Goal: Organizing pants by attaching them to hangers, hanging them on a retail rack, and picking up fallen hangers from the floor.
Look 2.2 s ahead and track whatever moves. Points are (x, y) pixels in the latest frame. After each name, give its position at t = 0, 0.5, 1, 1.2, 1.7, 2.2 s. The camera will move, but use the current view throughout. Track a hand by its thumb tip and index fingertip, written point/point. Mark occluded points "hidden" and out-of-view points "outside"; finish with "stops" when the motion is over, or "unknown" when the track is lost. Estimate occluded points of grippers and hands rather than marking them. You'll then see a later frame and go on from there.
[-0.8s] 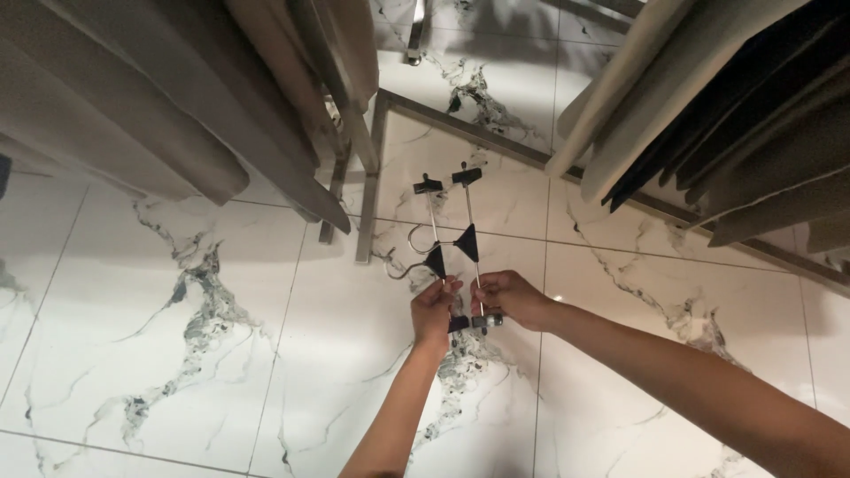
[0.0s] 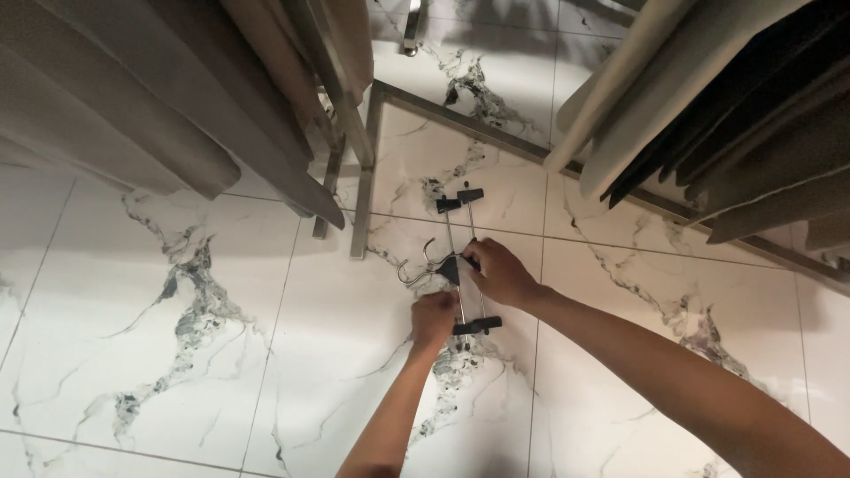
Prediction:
metal pants hanger with black clips: (477, 260) (480, 263) (480, 258) (472, 261) (477, 247) (489, 242)
left hand: (452, 297)/(454, 297) (413, 287)/(402, 277) (441, 267)/(432, 249) (450, 261)/(438, 242) (474, 261)/(468, 240) (466, 260)/(464, 253)
right hand: (472, 273)/(466, 256) (433, 271)/(437, 263) (475, 244)/(472, 248) (475, 243)/(470, 246) (482, 238)/(478, 243) (485, 226)/(483, 232)

